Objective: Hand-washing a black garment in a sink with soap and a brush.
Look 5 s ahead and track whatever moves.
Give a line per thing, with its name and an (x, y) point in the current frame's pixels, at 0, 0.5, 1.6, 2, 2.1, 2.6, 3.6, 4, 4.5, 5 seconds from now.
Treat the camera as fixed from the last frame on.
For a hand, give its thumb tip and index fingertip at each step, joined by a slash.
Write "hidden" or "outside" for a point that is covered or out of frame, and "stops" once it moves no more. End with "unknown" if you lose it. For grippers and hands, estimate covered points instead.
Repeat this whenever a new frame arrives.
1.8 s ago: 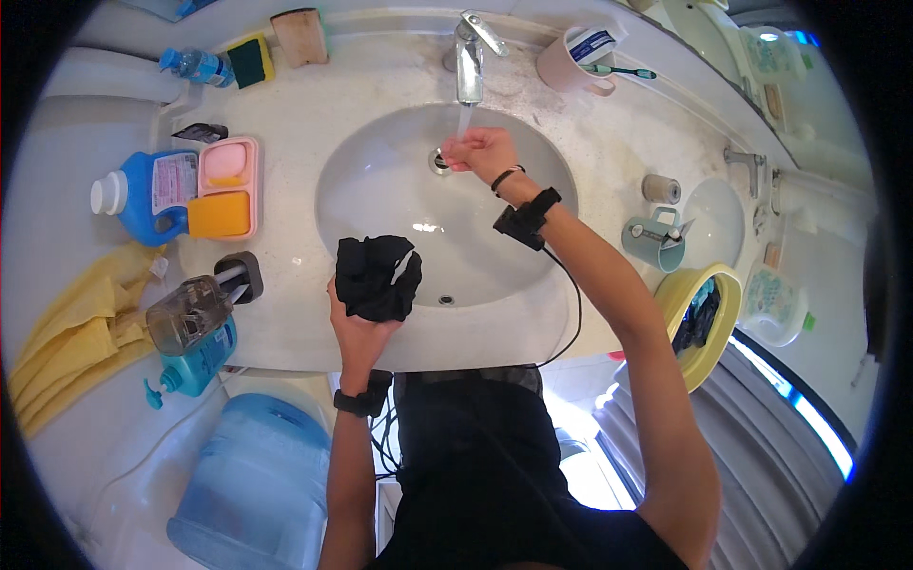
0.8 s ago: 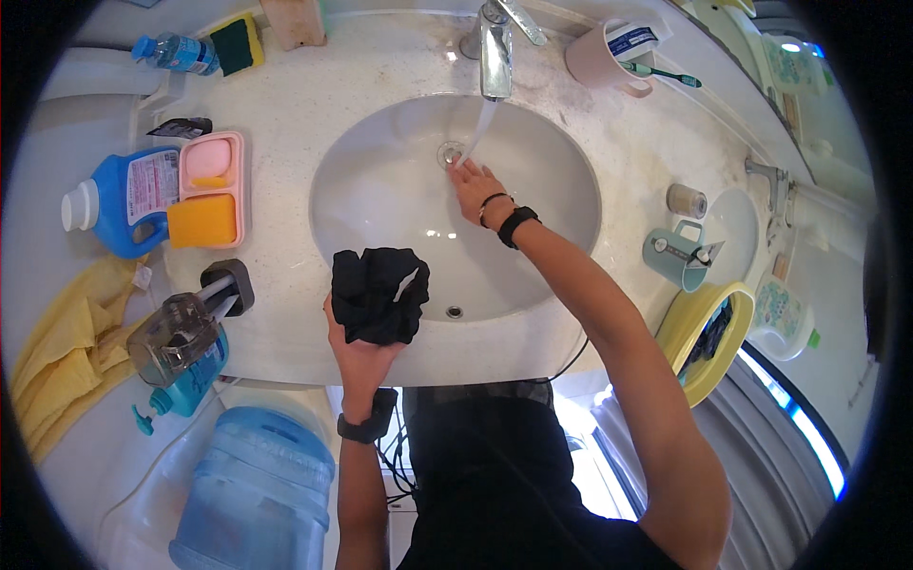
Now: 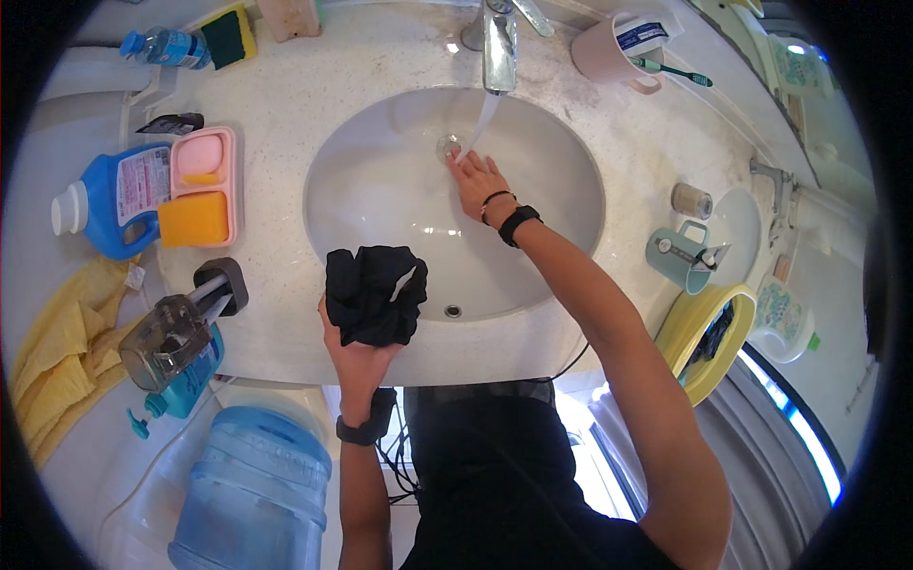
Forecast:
black garment: (374, 295) (375, 294) (480, 195) (480, 231) (477, 238) (470, 250) (480, 236) (495, 214) (555, 184) (476, 173)
left hand: (408, 325)/(347, 279) (415, 333)/(352, 281) (454, 224)/(436, 214) (422, 260)/(404, 253) (438, 273)/(414, 268) (416, 232)/(407, 227) (407, 266)/(401, 240) (550, 290)/(529, 245) (430, 213)/(449, 227) (381, 169)/(367, 149)
right hand: (467, 186)/(451, 155) (461, 186)/(450, 157) (483, 205)/(497, 176) (542, 236)/(548, 198) (528, 259)/(520, 232) (524, 248)/(525, 243) (535, 221)/(538, 192) (518, 254)/(524, 212) (649, 227)/(644, 179) (560, 153)/(565, 138)

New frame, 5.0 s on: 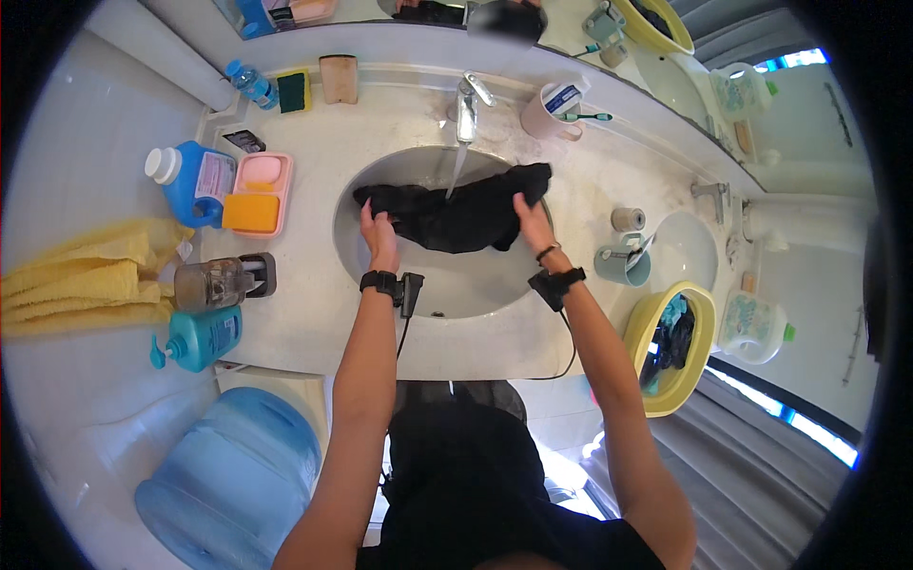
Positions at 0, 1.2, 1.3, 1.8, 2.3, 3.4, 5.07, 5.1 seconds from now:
black garment: (454, 214) (439, 237) (441, 222) (439, 220) (432, 223) (428, 228) (505, 214) (503, 214)
left hand: (385, 210)/(375, 196) (425, 241)/(415, 232) (426, 226)/(411, 210) (436, 218)/(417, 196) (434, 225)/(417, 209) (425, 246)/(415, 213) (425, 215)/(422, 215) (423, 216)/(410, 216)
right hand: (513, 193)/(520, 185) (464, 231)/(456, 218) (471, 211)/(471, 187) (440, 256)/(441, 222) (445, 249)/(442, 217) (443, 234)/(451, 218) (542, 213)/(545, 181) (536, 208)/(539, 181)

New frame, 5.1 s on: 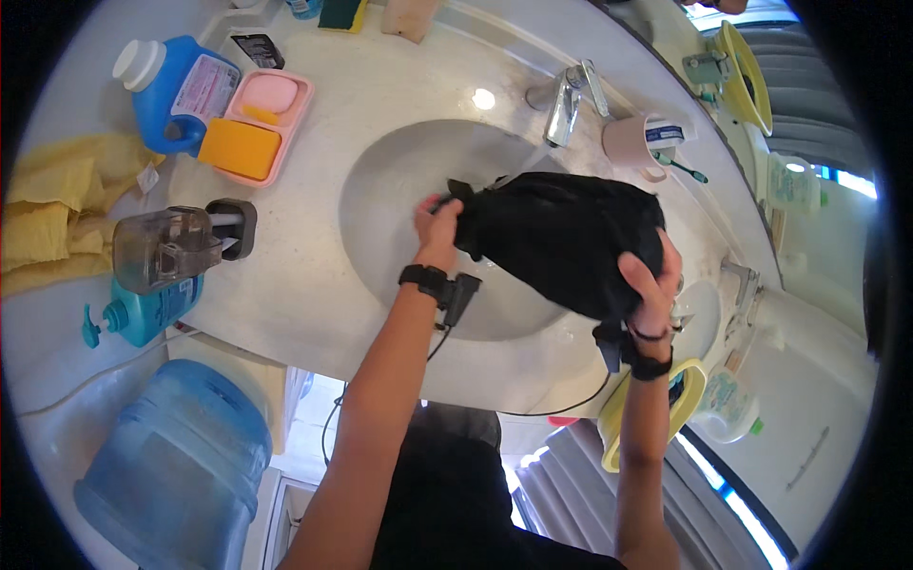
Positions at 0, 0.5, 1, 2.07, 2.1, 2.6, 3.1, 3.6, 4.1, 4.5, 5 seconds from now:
black garment: (561, 238) (469, 199) (456, 208) (471, 213) (472, 213) (471, 208) (455, 204) (473, 213) (534, 235) (491, 219) (467, 207)
left hand: (458, 201)/(440, 194) (444, 213)/(414, 153) (458, 243)/(449, 181) (470, 203)/(421, 168) (473, 207)/(428, 168) (466, 210)/(444, 177) (430, 193)/(384, 175) (457, 178)/(448, 189) (463, 218)/(492, 249) (440, 193)/(398, 173) (456, 245)/(461, 169)
right hand: (621, 261)/(629, 227) (487, 232)/(515, 183) (470, 240)/(476, 182) (484, 266)/(486, 199) (484, 268)/(482, 201) (483, 226)/(480, 194) (492, 226)/(528, 187) (504, 193)/(485, 208) (567, 243)/(562, 233) (548, 222)/(554, 213) (487, 258)/(480, 197)

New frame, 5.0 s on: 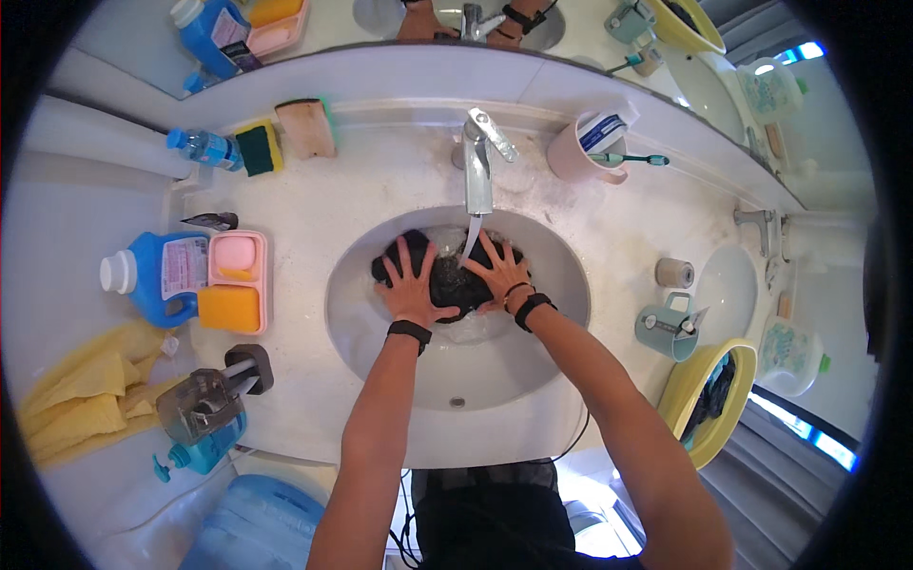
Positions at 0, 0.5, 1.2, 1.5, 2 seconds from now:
left hand: (453, 314)/(430, 244) (437, 300)/(426, 263) (421, 261)/(432, 264) (436, 287)/(422, 288) (460, 282)/(404, 258)
right hand: (489, 314)/(461, 260) (476, 283)/(471, 254) (461, 254)/(446, 270) (479, 276)/(492, 254) (463, 315)/(458, 259)

